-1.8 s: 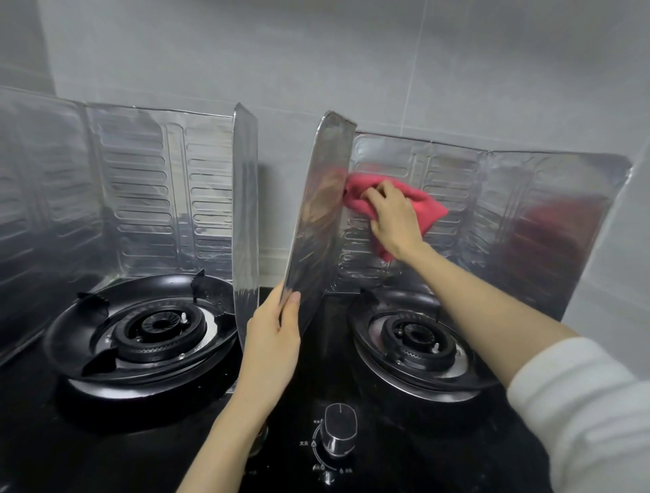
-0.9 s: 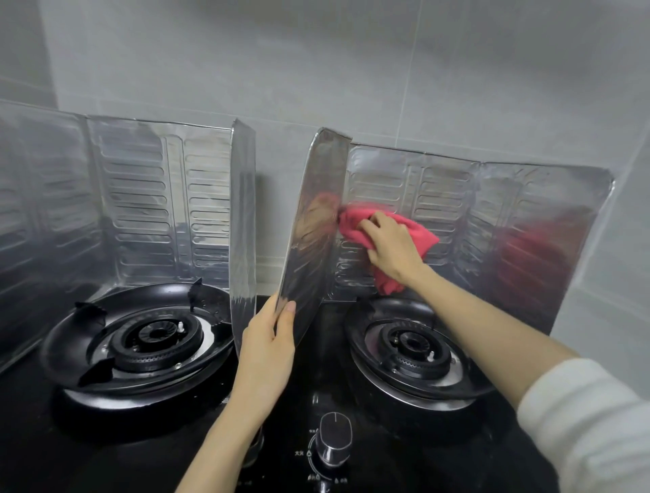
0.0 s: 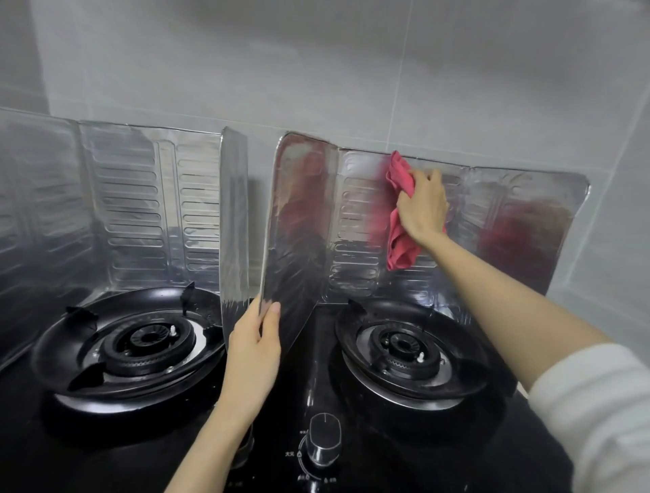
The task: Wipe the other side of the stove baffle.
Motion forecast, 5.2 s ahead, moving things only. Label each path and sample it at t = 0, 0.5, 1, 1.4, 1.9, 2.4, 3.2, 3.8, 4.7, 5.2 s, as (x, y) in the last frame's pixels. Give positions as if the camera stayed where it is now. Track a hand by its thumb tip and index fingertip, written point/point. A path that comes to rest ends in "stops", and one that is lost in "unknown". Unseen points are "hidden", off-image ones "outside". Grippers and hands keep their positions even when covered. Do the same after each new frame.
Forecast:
three-panel foil stove baffle: (394, 232) (408, 221) (428, 194) (448, 178) (488, 143) (564, 111) (560, 289) (446, 286) (395, 261) (400, 259)
pink-red cleaning cloth: (402, 211) (425, 204) (463, 190) (477, 170) (517, 136) (590, 98) (608, 201) (510, 202) (441, 211) (442, 217)
left hand: (276, 302)/(283, 289) (272, 293)/(276, 273) (260, 294)/(261, 273) (266, 281)/(274, 264) (268, 259)/(268, 238) (237, 269)/(233, 218) outside/(51, 422) outside outside (251, 93)/(264, 34)
right hand: (409, 193)/(409, 175) (432, 172)/(443, 139) (448, 144)/(463, 96) (476, 110)/(468, 97) (522, 54)/(518, 36) outside (605, 68)/(562, 72) (478, 83)/(477, 83) (427, 102)/(397, 88) (425, 110)/(388, 95)

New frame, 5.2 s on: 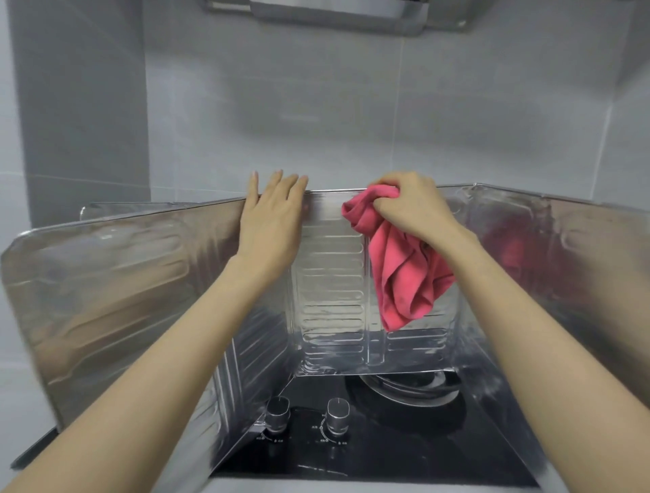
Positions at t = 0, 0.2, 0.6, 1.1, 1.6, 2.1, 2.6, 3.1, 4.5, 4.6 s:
pink-red cleaning cloth: (400, 259) (403, 261) (348, 259) (410, 249) (338, 257) (415, 254) (354, 268) (348, 316) (366, 261) (359, 280)
left hand: (290, 200)/(296, 172) (298, 195)/(314, 181) (313, 185)/(322, 184) (315, 183)/(326, 183) (316, 182)/(327, 180) (316, 181)/(326, 179) (316, 182)/(326, 180) (316, 183)/(327, 182) stops
right hand: (382, 202)/(363, 193) (388, 204)/(368, 181) (348, 216)/(358, 205) (435, 207)/(453, 200) (343, 219)/(345, 201) (427, 213)/(440, 202) (360, 243)/(363, 227) (308, 304)/(310, 303) (373, 220)/(369, 216) (353, 252)/(353, 253)

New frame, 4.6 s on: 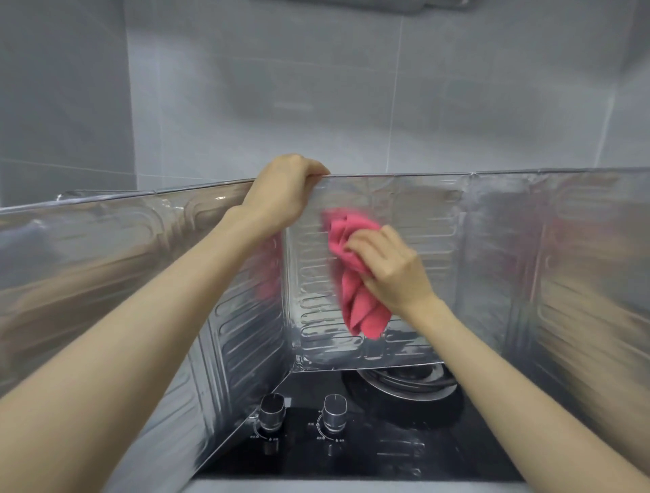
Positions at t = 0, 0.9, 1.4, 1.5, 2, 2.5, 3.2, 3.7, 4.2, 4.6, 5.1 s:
three-panel foil stove baffle: (376, 272) (377, 273) (373, 271) (371, 273) (373, 273) (376, 272) (376, 273) (386, 238) (410, 221) (402, 225) (404, 208)
pink-red cleaning cloth: (357, 272) (375, 287) (383, 291) (386, 317) (400, 315) (424, 234) (419, 316) (446, 251) (464, 225) (447, 227) (451, 212)
left hand: (315, 169)/(327, 171) (317, 167)/(330, 167) (314, 168)/(326, 167) (314, 169)/(324, 168) (314, 167)/(325, 165) (317, 167)/(327, 164) (315, 168)/(325, 166) (340, 140)/(347, 141) (305, 157)/(339, 120) (307, 162)/(312, 150) (327, 158)/(331, 159)
right hand: (352, 243)/(351, 244) (380, 259)/(384, 256) (384, 273)/(384, 272) (380, 305)/(383, 303) (397, 298)/(402, 297) (433, 226)/(433, 206) (430, 283)/(439, 271) (436, 188)/(441, 144) (465, 159)/(473, 151) (450, 170)/(462, 161) (445, 160)/(455, 154)

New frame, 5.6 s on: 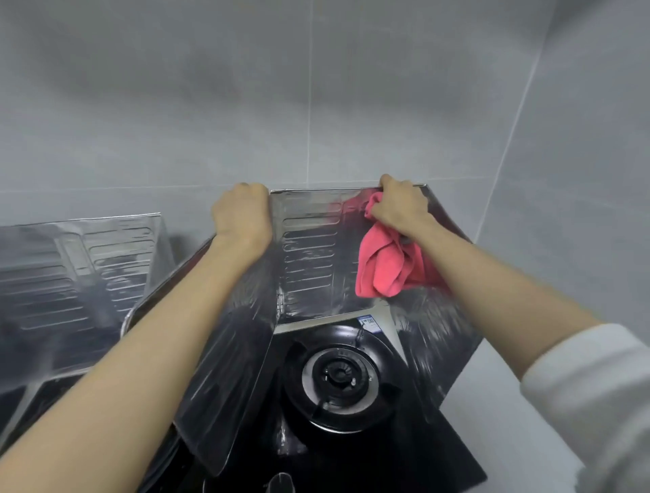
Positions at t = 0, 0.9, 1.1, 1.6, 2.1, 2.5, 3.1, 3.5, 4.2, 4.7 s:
three-panel foil stove baffle: (343, 254) (338, 268) (340, 267) (338, 262) (335, 270) (342, 261) (344, 256) (348, 254) (354, 250) (354, 249)
pink-red cleaning cloth: (388, 252) (369, 262) (362, 254) (372, 254) (368, 259) (390, 245) (406, 267) (414, 277) (405, 280) (404, 293)
left hand: (248, 207)/(254, 200) (272, 233)/(280, 199) (322, 235)/(325, 205) (361, 239)/(357, 221) (356, 245)/(363, 232) (378, 218)/(389, 224) (403, 238)/(413, 245) (411, 247)/(417, 242) (402, 248)/(403, 248) (400, 261)/(411, 269)
right hand: (376, 201)/(385, 190) (358, 219)/(369, 195) (365, 208)/(385, 194) (384, 197)/(386, 199) (416, 231)/(414, 220) (413, 228)/(390, 223) (412, 224)/(397, 226) (413, 230)/(414, 229) (417, 231)/(411, 223) (417, 229)/(409, 226)

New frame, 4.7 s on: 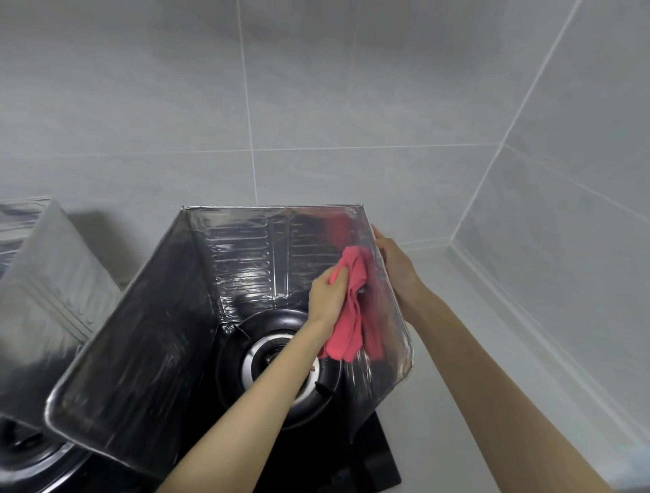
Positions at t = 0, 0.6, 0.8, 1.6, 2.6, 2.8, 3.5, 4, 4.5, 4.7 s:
pink-red cleaning cloth: (346, 303) (357, 289) (358, 306) (379, 372) (353, 293) (346, 316) (352, 276) (344, 328) (364, 347) (362, 369)
left hand: (347, 266)/(359, 275) (355, 255)/(367, 266) (362, 267)/(375, 269) (380, 326)/(381, 305) (355, 253)/(356, 257) (351, 273)/(355, 287) (352, 241)/(360, 246) (348, 289)/(352, 294) (356, 303)/(355, 288) (358, 323)/(348, 306)
right hand: (362, 240)/(350, 238) (367, 237)/(352, 246) (370, 241)/(359, 253) (379, 240)/(368, 244) (377, 246)/(355, 249) (372, 244)/(352, 253) (369, 246)/(349, 248) (371, 247)/(355, 254) (367, 246)/(355, 253) (370, 245)/(365, 245)

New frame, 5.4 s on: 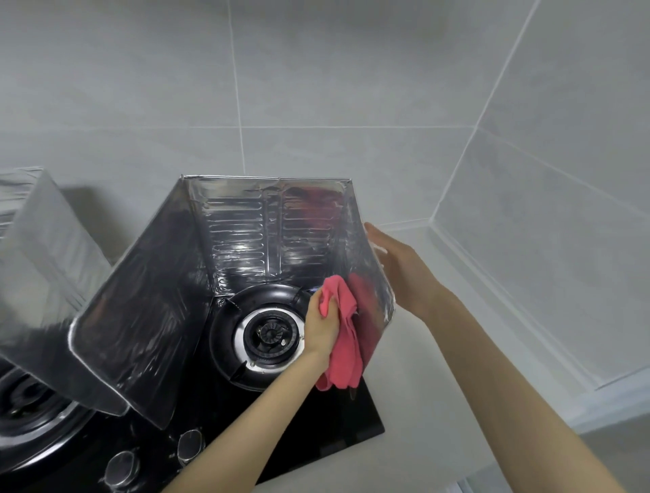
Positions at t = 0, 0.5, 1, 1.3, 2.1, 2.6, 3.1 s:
three-panel foil stove baffle: (271, 234) (271, 238) (271, 238) (275, 237) (300, 232) stops
pink-red cleaning cloth: (342, 331) (319, 308) (299, 316) (302, 310) (366, 336) (361, 376) (374, 324)
left hand: (337, 293)/(330, 286) (311, 273)/(306, 264) (293, 279)/(285, 267) (294, 273)/(292, 265) (359, 302)/(356, 288) (364, 345)/(358, 346) (366, 291)/(369, 287)
right hand: (358, 229)/(350, 227) (354, 300)/(356, 250) (335, 306)/(353, 266) (374, 291)/(356, 286) (426, 281)/(398, 278) (435, 300)/(413, 292) (433, 307)/(402, 298)

